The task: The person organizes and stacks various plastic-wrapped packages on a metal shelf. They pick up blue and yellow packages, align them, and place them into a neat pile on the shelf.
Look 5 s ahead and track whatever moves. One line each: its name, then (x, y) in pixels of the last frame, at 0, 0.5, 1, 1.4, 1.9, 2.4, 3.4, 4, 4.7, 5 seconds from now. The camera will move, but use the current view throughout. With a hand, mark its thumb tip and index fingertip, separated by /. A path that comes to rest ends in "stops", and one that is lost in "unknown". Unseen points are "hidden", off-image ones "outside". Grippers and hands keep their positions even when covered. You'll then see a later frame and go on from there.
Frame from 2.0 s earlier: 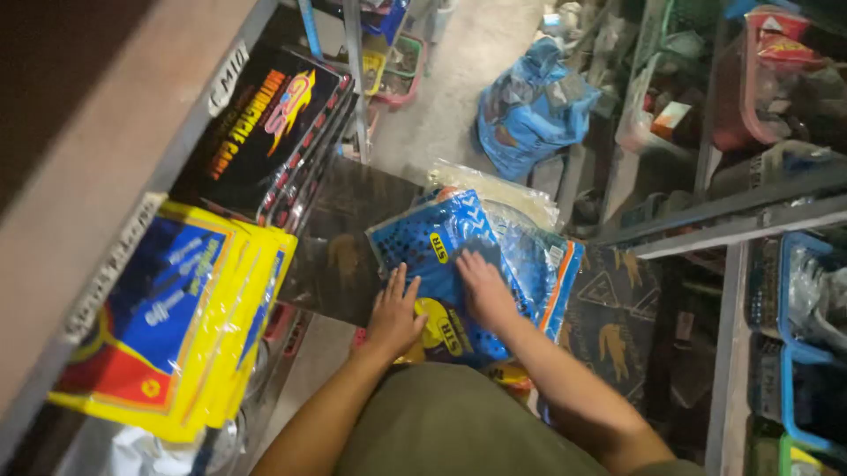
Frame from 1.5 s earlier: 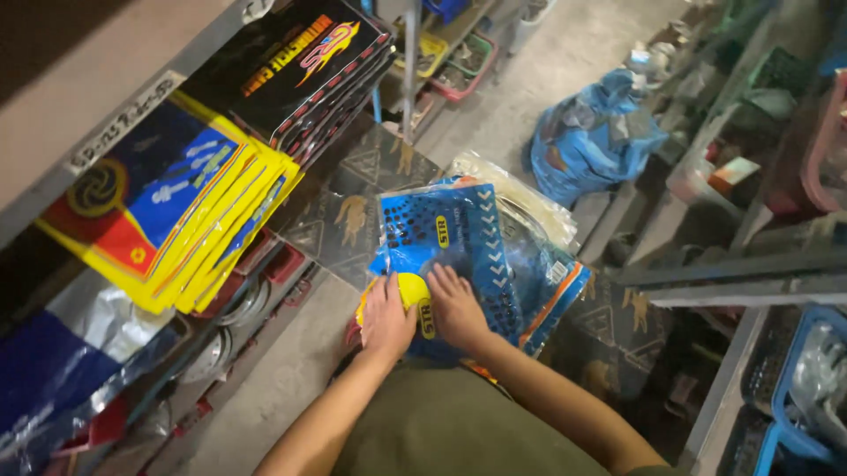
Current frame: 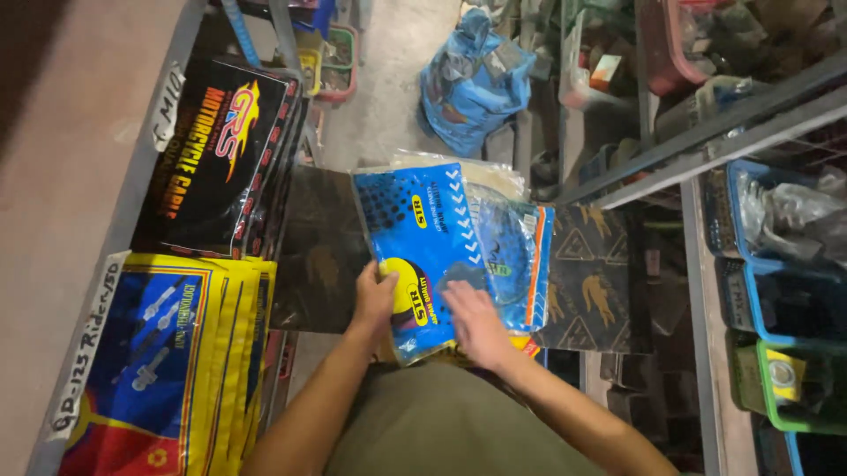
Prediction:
blue STR plastic package: (423, 258) (442, 234) (367, 315) (294, 415) outside outside outside outside stops
orange and blue Toko cable package: (507, 260) (507, 260) (507, 260) (507, 260) (507, 260) (507, 260) (507, 260) (507, 260) (503, 243) (516, 227)
dark wiping cloth: (461, 283) (479, 292) (502, 304) (502, 304) (502, 304) (502, 304) (502, 304) (502, 304) (519, 216) (458, 234)
left hand: (402, 275)/(393, 262) (392, 291)/(380, 269) (393, 446)/(363, 419) outside outside outside outside (422, 378)/(419, 367) (431, 278)/(409, 277) (426, 263)/(396, 257)
right hand: (457, 319)/(442, 293) (504, 275)/(483, 285) (447, 310)/(450, 322) (328, 415)/(337, 415) outside/(206, 474) outside/(190, 466) outside (438, 364)/(427, 352) (504, 240)/(512, 216) (439, 265)/(431, 238)

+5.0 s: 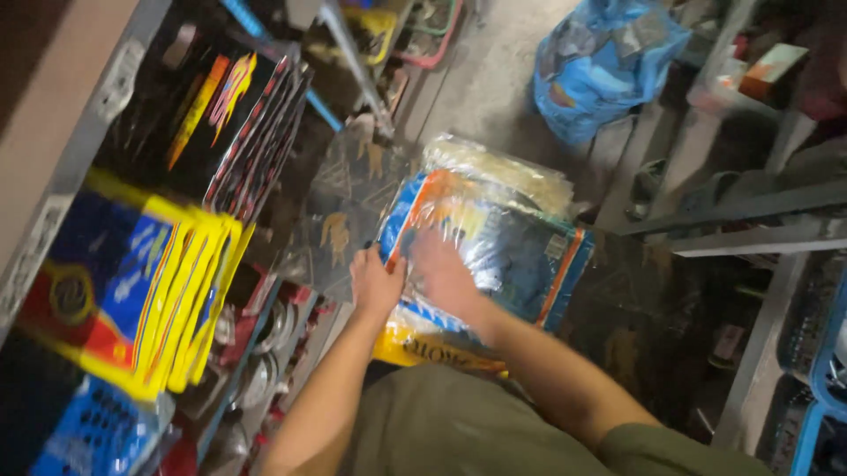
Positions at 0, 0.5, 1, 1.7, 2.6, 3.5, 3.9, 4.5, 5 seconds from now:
orange and blue Toko cable package: (487, 251) (468, 267) (466, 292) (416, 304) (416, 310) (436, 287) (430, 282) (431, 306) (427, 319)
dark wiping cloth: (417, 246) (501, 289) (484, 279) (457, 263) (407, 244) (437, 316) (511, 283) (330, 305) (440, 243)
left hand: (403, 262)/(378, 248) (409, 234)/(401, 229) (411, 287)/(416, 265) (362, 313)/(358, 310) (378, 343)/(372, 327) (384, 279)/(375, 290) (383, 289)/(384, 298) (365, 329)/(368, 327) (368, 337)/(370, 341)
right hand: (416, 268)/(410, 238) (494, 314)/(508, 284) (482, 316)/(504, 299) (457, 275)/(459, 246) (413, 239)/(405, 217) (440, 330)/(446, 302) (509, 289)/(531, 270) (345, 327)/(339, 309) (444, 248)/(436, 223)

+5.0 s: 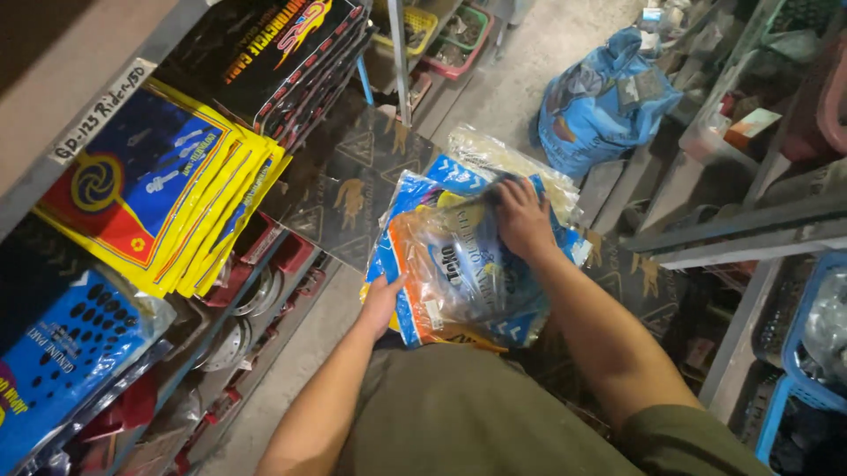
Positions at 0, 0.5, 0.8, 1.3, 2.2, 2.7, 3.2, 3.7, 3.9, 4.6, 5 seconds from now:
orange and blue Toko cable package: (474, 267) (485, 262) (490, 245) (471, 241) (485, 244) (466, 261) (475, 271) (483, 245) (483, 234) (483, 234) (492, 232)
dark wiping cloth: (506, 196) (449, 203) (407, 205) (548, 245) (403, 206) (502, 209) (528, 228) (392, 230) (416, 185) (500, 264) (450, 257)
left hand: (407, 275)/(406, 279) (419, 271)/(401, 271) (413, 275)/(406, 279) (408, 247)/(409, 257) (395, 235)/(415, 255) (397, 260)/(390, 268) (404, 264)/(399, 272) (409, 262)/(408, 269) (411, 263)/(409, 271) (415, 245)/(408, 256) (430, 249)/(420, 259)
right hand: (497, 211)/(497, 185) (434, 223)/(440, 203) (392, 232)/(386, 220) (537, 246)/(558, 234) (399, 228)/(393, 202) (489, 227)/(497, 201) (513, 246)/(528, 222) (381, 251)/(379, 241) (411, 210)/(408, 202) (483, 269)/(507, 255) (436, 274)/(449, 248)

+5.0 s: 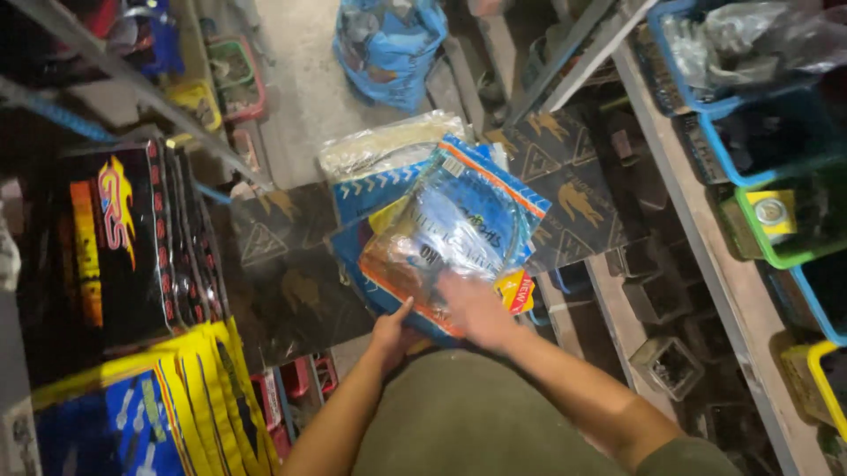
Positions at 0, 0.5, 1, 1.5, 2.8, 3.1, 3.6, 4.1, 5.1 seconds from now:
orange and blue Toko cable package: (453, 238) (456, 245) (469, 245) (461, 259) (455, 244) (452, 245) (456, 259) (460, 261) (458, 234)
dark wiping cloth: (446, 288) (501, 188) (411, 241) (420, 202) (426, 307) (433, 255) (426, 225) (412, 234) (432, 290)
left hand: (425, 297)/(422, 308) (425, 304)/(418, 310) (425, 312)/(422, 318) (423, 319)/(429, 337) (400, 305)/(412, 313) (402, 298)/(408, 316) (407, 328)/(420, 338) (430, 330)/(434, 348) (419, 285)/(404, 298)
right hand: (449, 311)/(438, 283) (491, 207)/(492, 183) (416, 290)/(389, 265) (421, 223)/(401, 209) (439, 345)/(417, 318) (441, 269)/(424, 250) (427, 246)/(413, 222) (427, 257)/(404, 252) (439, 323)/(425, 301)

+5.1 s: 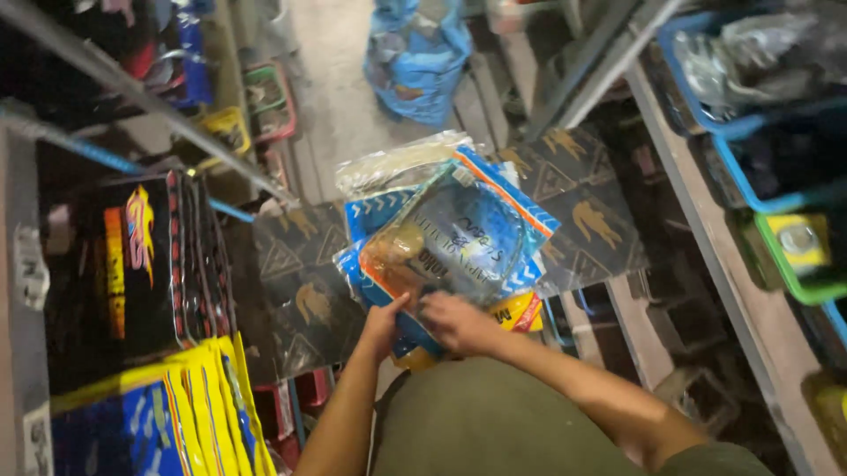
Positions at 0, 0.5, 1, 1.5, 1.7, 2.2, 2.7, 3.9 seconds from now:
orange and blue Toko cable package: (454, 245) (438, 244) (435, 251) (445, 264) (447, 260) (443, 271) (437, 260) (425, 268)
dark wiping cloth: (429, 301) (463, 276) (502, 195) (391, 228) (372, 296) (434, 186) (410, 256) (451, 189)
left hand: (416, 296)/(404, 308) (402, 294)/(395, 306) (400, 293)/(399, 315) (357, 312)/(381, 324) (351, 313)/(373, 322) (376, 311)/(398, 322) (373, 286)/(399, 304) (353, 303)/(377, 322)
right hand: (436, 334)/(421, 312) (453, 299)/(450, 275) (499, 203)/(504, 181) (393, 253)/(377, 227) (387, 326)/(362, 304) (430, 212)/(422, 184) (401, 276)/(399, 249) (443, 210)/(438, 183)

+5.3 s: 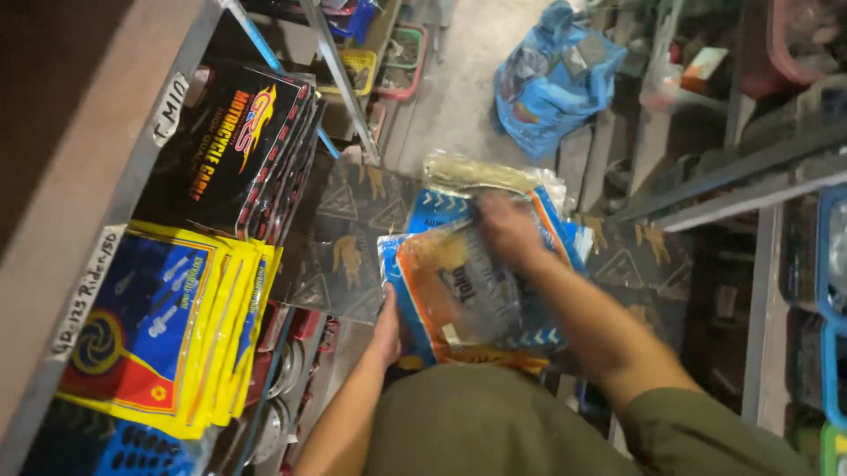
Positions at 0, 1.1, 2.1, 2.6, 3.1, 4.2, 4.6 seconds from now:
dark wiping cloth: (490, 209) (522, 297) (426, 302) (519, 231) (548, 272) (465, 269) (510, 217)
left hand: (395, 272)/(401, 283) (414, 277)/(420, 296) (403, 293)/(416, 317) (404, 299)/(415, 322) (411, 283)/(420, 301) (401, 295)/(407, 308) (403, 299)/(410, 322)
right hand: (487, 222)/(483, 200) (507, 309)/(520, 286) (424, 334)/(410, 302) (506, 253)/(503, 227) (531, 277)/(551, 259) (460, 277)/(449, 259) (494, 238)/(502, 210)

